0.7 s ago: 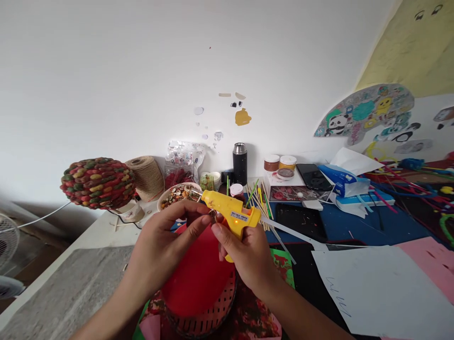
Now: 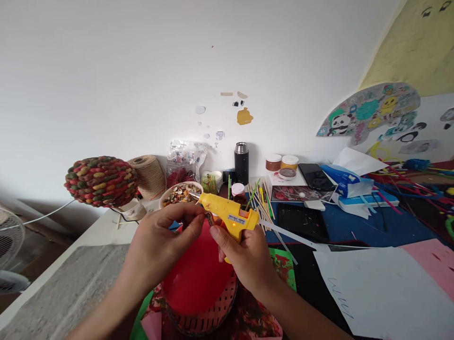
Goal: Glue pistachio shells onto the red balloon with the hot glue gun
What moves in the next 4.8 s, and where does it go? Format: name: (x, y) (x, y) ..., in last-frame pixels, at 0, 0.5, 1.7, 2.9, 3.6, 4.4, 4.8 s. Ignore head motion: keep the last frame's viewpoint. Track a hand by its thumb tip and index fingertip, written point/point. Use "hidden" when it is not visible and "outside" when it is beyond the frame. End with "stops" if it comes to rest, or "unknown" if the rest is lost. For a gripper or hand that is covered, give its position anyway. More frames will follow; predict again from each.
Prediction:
yellow hot glue gun: (231, 215) (241, 207) (233, 215) (229, 218) (237, 211) stops
red painted pistachio shell: (209, 218) (220, 210) (209, 218) (205, 222) (213, 218) (214, 216) (203, 211)
left hand: (203, 216)/(203, 220) (213, 249)/(213, 260) (196, 216)/(202, 223) (195, 220)/(197, 225) (208, 239)/(207, 254) (215, 221)/(215, 221) (206, 217)/(201, 215)
right hand: (208, 224)/(210, 231) (219, 214)/(224, 236) (209, 224)/(212, 232) (205, 227)/(206, 230) (210, 218)/(217, 233) (213, 218)/(222, 244) (218, 214)/(217, 229)

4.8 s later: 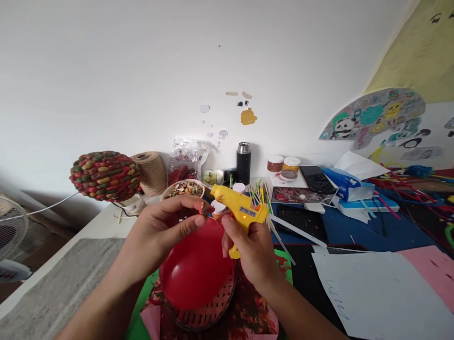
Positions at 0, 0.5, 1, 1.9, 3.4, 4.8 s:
yellow hot glue gun: (241, 208) (243, 207) (251, 202) (243, 202) (231, 212) (228, 214)
red painted pistachio shell: (206, 209) (209, 222) (226, 238) (187, 185) (187, 197) (190, 204)
left hand: (209, 215)/(204, 213) (210, 226)/(210, 223) (227, 244)/(228, 241) (183, 184)/(187, 185) (188, 204)/(185, 198) (192, 209)/(190, 202)
right hand: (220, 212)/(218, 227) (246, 203)/(219, 219) (256, 196)/(227, 207) (245, 199)/(224, 215) (226, 215)/(216, 234) (222, 219)/(218, 243)

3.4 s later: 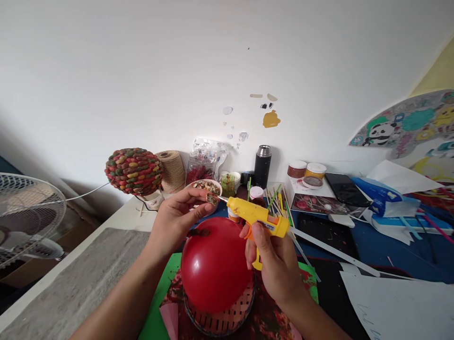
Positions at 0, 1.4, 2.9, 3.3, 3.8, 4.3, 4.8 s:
right hand: (254, 220)/(239, 238) (251, 223)/(241, 247) (251, 220)/(243, 248) stops

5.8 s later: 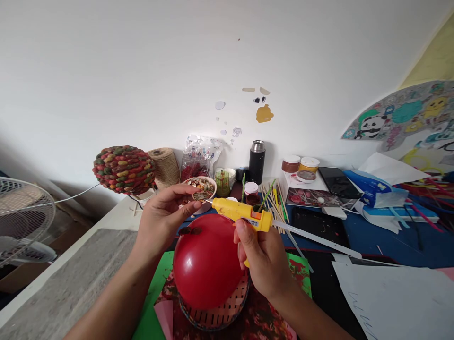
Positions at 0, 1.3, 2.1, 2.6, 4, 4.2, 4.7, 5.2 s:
yellow hot glue gun: (242, 214) (244, 213) (260, 203) (277, 193) (264, 198) (261, 200) (258, 200) (253, 204)
red painted pistachio shell: (201, 196) (199, 196) (163, 182) (59, 161) (215, 228) (214, 229) (210, 232) (212, 235)
left hand: (202, 202)/(196, 192) (201, 200)/(193, 191) (170, 186)/(160, 180) (71, 165)/(47, 165) (213, 223)/(211, 229) (213, 226)/(211, 231) (209, 228)/(207, 235) (212, 228)/(209, 234)
right hand: (238, 218)/(236, 248) (240, 216)/(237, 245) (261, 199)/(248, 227) (277, 187)/(262, 208) (264, 193)/(250, 217) (262, 196)/(248, 220) (262, 198)/(243, 218) (255, 199)/(238, 217)

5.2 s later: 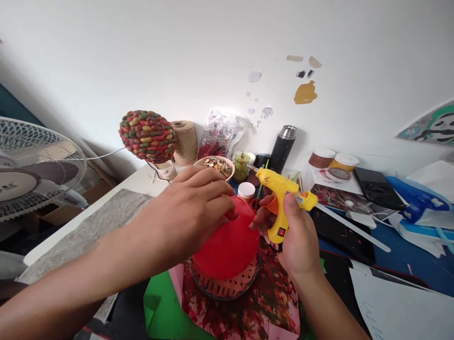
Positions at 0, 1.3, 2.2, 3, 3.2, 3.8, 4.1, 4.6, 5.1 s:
yellow hot glue gun: (284, 193) (280, 195) (280, 193) (278, 193) (278, 195) (276, 195) (282, 194) (272, 195) (279, 193)
red balloon: (226, 239) (226, 239) (226, 239) (226, 239) (226, 239) (226, 239) (219, 238) (213, 235) (223, 228)
red painted pistachio shell: (233, 215) (232, 211) (234, 210) (219, 202) stops
left hand: (234, 209)/(229, 214) (229, 206)/(225, 213) (229, 205)/(231, 213) (192, 168)/(188, 175) (158, 143)/(150, 145) (209, 219)/(211, 169) (221, 242)/(224, 182) (204, 225)/(212, 188) (213, 222)/(219, 187)
right hand: (289, 188)/(261, 203) (283, 191)/(256, 206) (282, 191)/(256, 209) (283, 192)/(256, 208) (282, 192)/(257, 210) (282, 192)/(256, 208) (291, 191)/(259, 206) (279, 191)/(253, 208) (286, 189)/(259, 209)

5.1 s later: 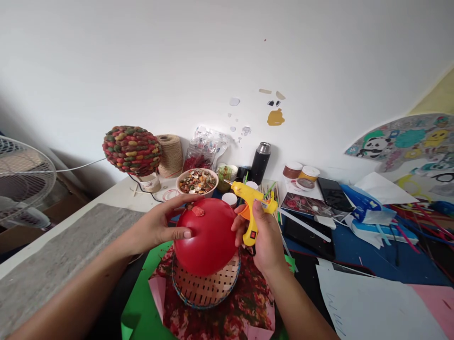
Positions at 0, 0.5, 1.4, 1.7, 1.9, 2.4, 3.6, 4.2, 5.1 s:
left hand: (196, 231)/(203, 198) (191, 232)/(206, 196) (190, 236)/(201, 193) (191, 238)/(201, 195) (177, 215)/(195, 185) (190, 172)/(188, 173) (197, 177)/(204, 178) (201, 180)/(206, 180) (206, 163)/(205, 162)

